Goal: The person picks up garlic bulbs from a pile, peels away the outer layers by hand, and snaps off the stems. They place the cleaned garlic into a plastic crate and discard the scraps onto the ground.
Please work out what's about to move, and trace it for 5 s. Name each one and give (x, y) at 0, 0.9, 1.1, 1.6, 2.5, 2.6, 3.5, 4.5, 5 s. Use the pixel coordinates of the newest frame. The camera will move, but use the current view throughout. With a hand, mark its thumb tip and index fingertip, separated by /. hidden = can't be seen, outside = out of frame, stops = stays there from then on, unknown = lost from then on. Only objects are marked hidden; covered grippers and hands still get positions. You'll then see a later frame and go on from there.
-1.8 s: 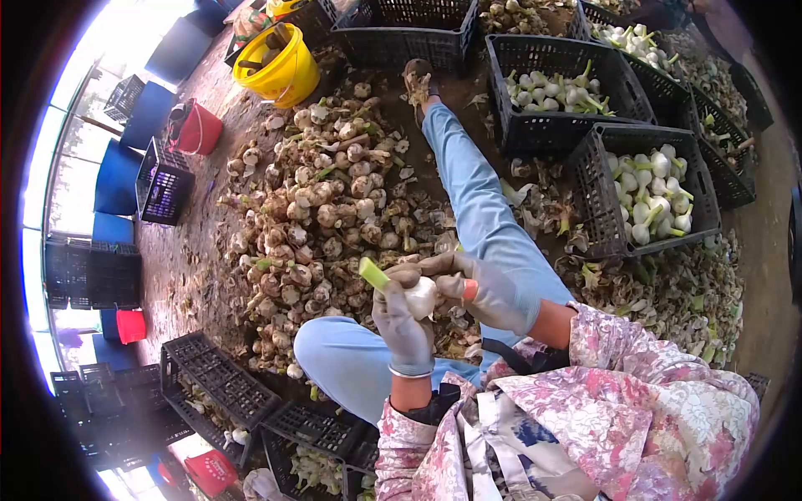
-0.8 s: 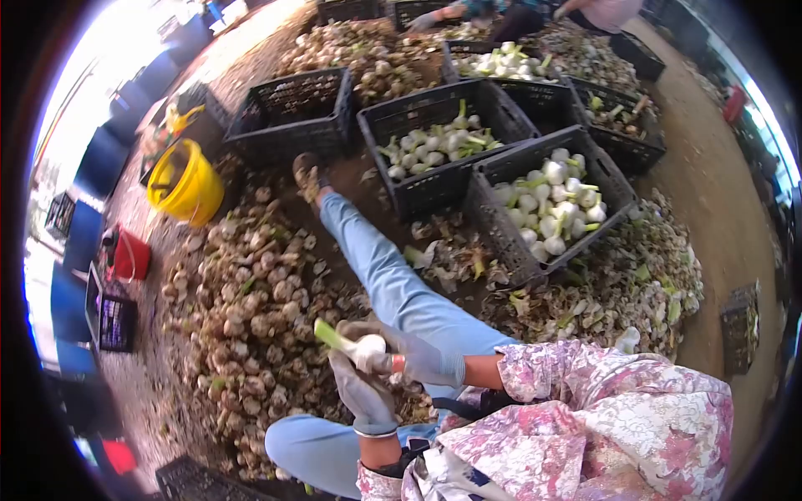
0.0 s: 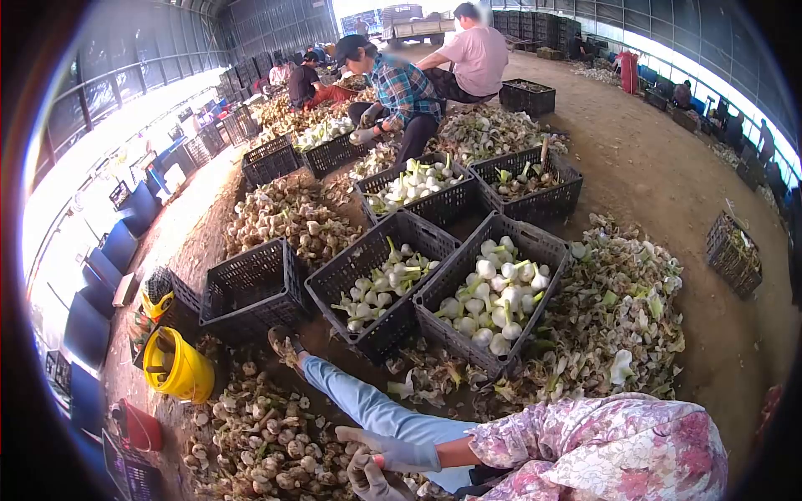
small garlic bulb with dry stem: hidden hidden hidden hidden (327, 497) outside outside outside (346, 496)
left hand: (369, 453)/(349, 438) outside outside outside outside outside outside outside/(322, 500) (348, 496)/(343, 492)
right hand: (361, 461)/(337, 434) (369, 483)/(351, 461) (396, 485)/(372, 464) outside (325, 489)/(327, 489) (330, 497)/(330, 495) outside (343, 493)/(335, 490) (360, 490)/(347, 479)

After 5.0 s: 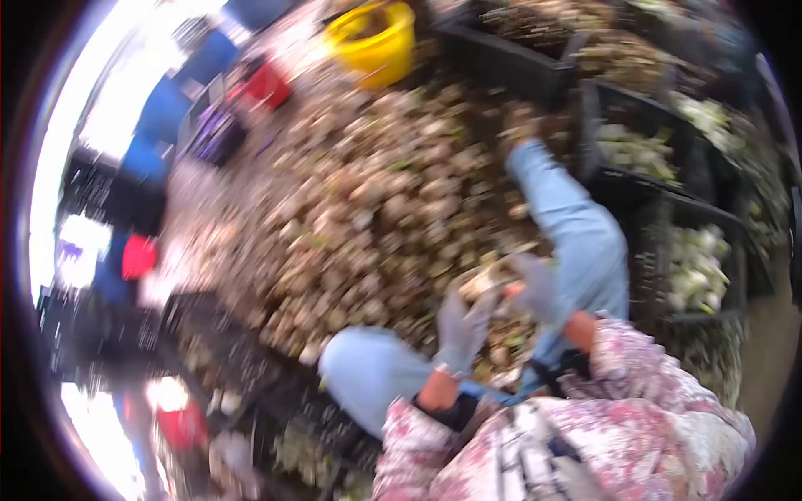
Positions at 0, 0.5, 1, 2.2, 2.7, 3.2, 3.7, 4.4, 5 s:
small garlic bulb with dry stem: (481, 283) (449, 285) (452, 291) hidden hidden hidden hidden hidden hidden
garlic bulb with green stem: hidden hidden hidden (420, 279) (447, 296) (442, 314) (463, 307) (447, 315) (484, 312)
left hand: (491, 287)/(481, 276) (458, 289)/(431, 273) (427, 291)/(449, 278) (425, 280)/(409, 260) (466, 301)/(431, 271) (418, 295)/(456, 286) (464, 309)/(468, 290) (453, 321)/(449, 292) (481, 314)/(478, 296)
right hand: (501, 290)/(499, 267) (467, 279)/(467, 269) (474, 275)/(461, 277) (452, 293)/(433, 267) (458, 282)/(449, 279) (467, 311)/(456, 290) (467, 292)/(465, 280) (497, 270)/(500, 245) (492, 317)/(479, 294)

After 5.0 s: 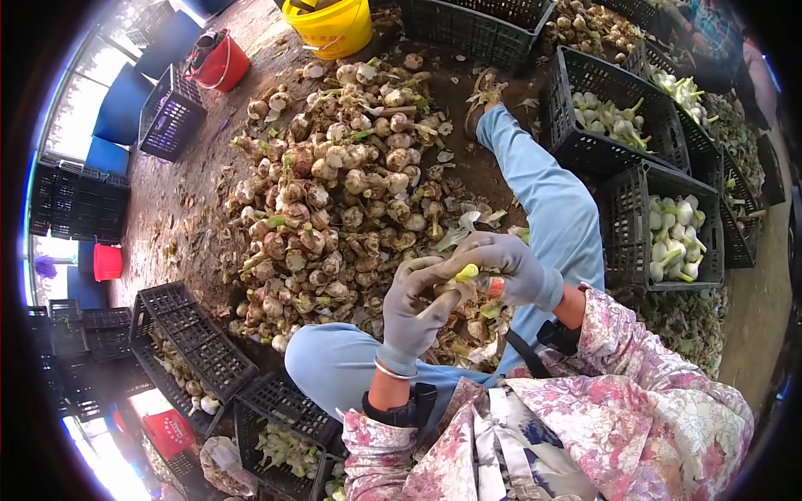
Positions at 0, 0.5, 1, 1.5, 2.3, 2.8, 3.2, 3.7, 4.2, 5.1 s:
garlic bulb with green stem: (459, 288) (474, 226) (476, 264) (612, 106) hidden hidden hidden hidden hidden hidden
garlic bulb with green stem: hidden hidden hidden hidden hidden (369, 225) (378, 266) (408, 278) (415, 295) (435, 281)
left hand: (455, 291)/(450, 272) (470, 300)/(463, 299) (457, 286)/(453, 273) (463, 301)/(451, 301) (364, 253)/(357, 249) (351, 271)/(343, 266) (390, 268)/(352, 242) (425, 288)/(373, 246) (438, 303)/(398, 259) (436, 291)/(427, 255)
right hand: (468, 294)/(451, 269) (496, 215)/(482, 205) (484, 267)/(461, 246) (610, 121)/(597, 113) (391, 198)/(388, 186) (379, 233)/(367, 215) (398, 239)/(376, 257) (414, 266)/(412, 265) (430, 282)/(422, 272) (479, 245)/(451, 242)

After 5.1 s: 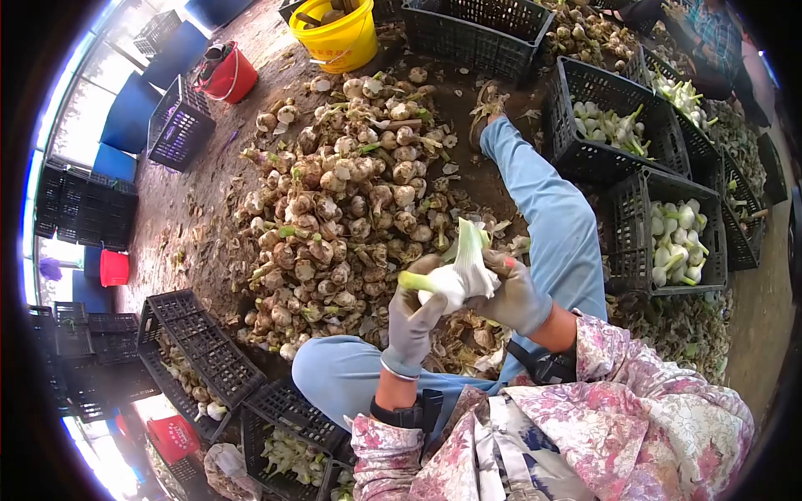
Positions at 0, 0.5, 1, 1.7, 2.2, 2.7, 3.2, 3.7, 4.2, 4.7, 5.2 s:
garlic bulb with green stem: (441, 288) (391, 302) (259, 376) hidden hidden hidden hidden hidden hidden hidden hidden
garlic bulb with long green stem: hidden hidden hidden (386, 217) (427, 295) (422, 290) (408, 296) (408, 296) (415, 294) (420, 292) (422, 290)
left hand: (442, 297)/(434, 263) (362, 289)/(381, 279) (241, 378)/(244, 367) (289, 331)/(277, 309) (439, 305)/(411, 269) (441, 304)/(402, 268) (391, 298)/(395, 270) (375, 297)/(400, 272) (386, 296)/(409, 272) (420, 296)/(409, 272) (421, 293)/(406, 270)
right hand: (483, 253)/(457, 251) (500, 243)/(483, 237) (426, 251)/(417, 231) (384, 215)/(384, 203) (425, 266)/(415, 275) (436, 269)/(424, 272) (431, 291)/(429, 283) (433, 288)/(435, 285) (438, 273)/(435, 283) (436, 279)/(432, 289) (436, 273)/(436, 274)

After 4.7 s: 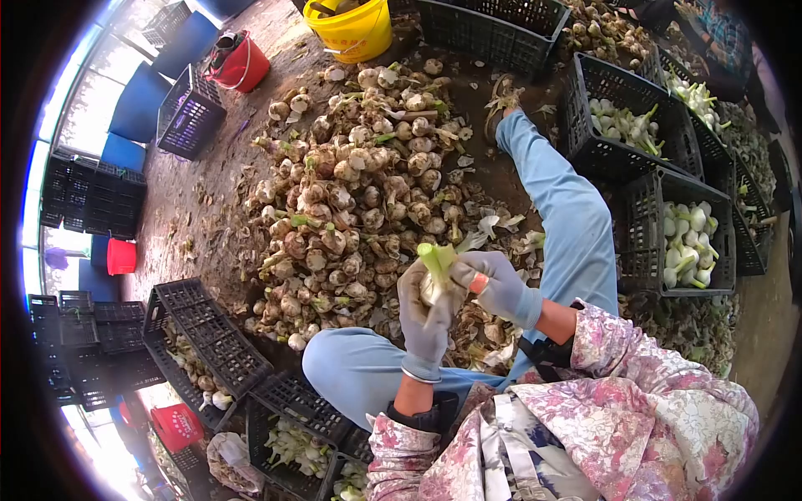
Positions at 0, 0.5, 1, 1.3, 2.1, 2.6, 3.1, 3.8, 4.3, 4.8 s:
garlic bulb with long green stem: (436, 284) (438, 283) (433, 280) (426, 293) (419, 297) (413, 293) (426, 295) (401, 309) (381, 315) (379, 316)
left hand: (436, 289)/(425, 264) (437, 285)/(423, 261) (421, 283)/(411, 259) (417, 301)/(420, 262) (439, 302)/(395, 265) (406, 306)/(393, 277) (403, 294)/(405, 269) (374, 304)/(387, 297) (353, 305)/(364, 307) (349, 306)/(365, 311)
right hand: (454, 272)/(449, 282) (454, 266)/(453, 267) (471, 266)/(451, 265) (516, 235)/(489, 239) (450, 299)/(439, 278) (486, 247)/(487, 237) (441, 273)/(438, 269) (434, 310)/(428, 290) (450, 289)/(437, 278) (414, 282)/(406, 274)

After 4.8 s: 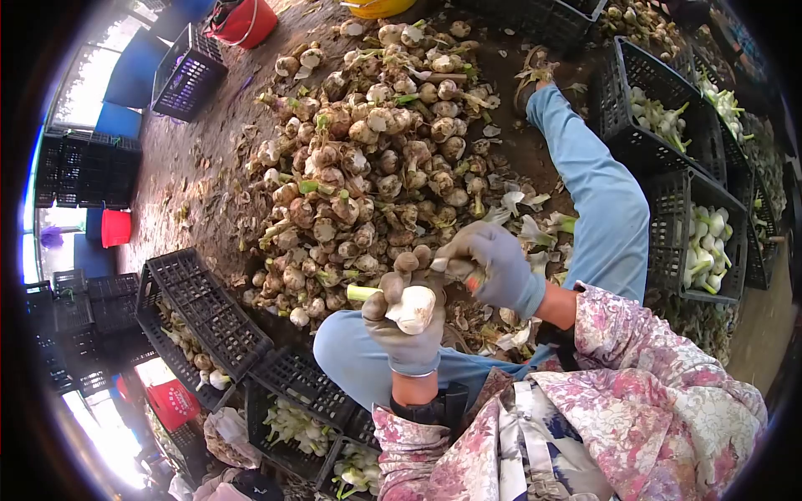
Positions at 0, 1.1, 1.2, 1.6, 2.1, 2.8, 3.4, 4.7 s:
garlic bulb with long green stem: (411, 308) (401, 306) (400, 308) (403, 307) (378, 315) hidden hidden hidden
large garlic bulb with stem: hidden hidden hidden hidden hidden (426, 197) (491, 293) (487, 298)
left hand: (376, 296)/(395, 302) (365, 301)/(389, 305) (364, 300)/(388, 304) (368, 306)/(393, 307) (343, 311)/(365, 316) (327, 296)/(324, 271) (509, 299)/(475, 259) (476, 293)/(458, 267)
right hand: (451, 269)/(444, 259) (431, 288)/(427, 276) (432, 282)/(431, 266) (427, 283)/(422, 285) (449, 266)/(445, 254) (431, 215)/(422, 173) (504, 266)/(481, 255) (530, 267)/(510, 269)

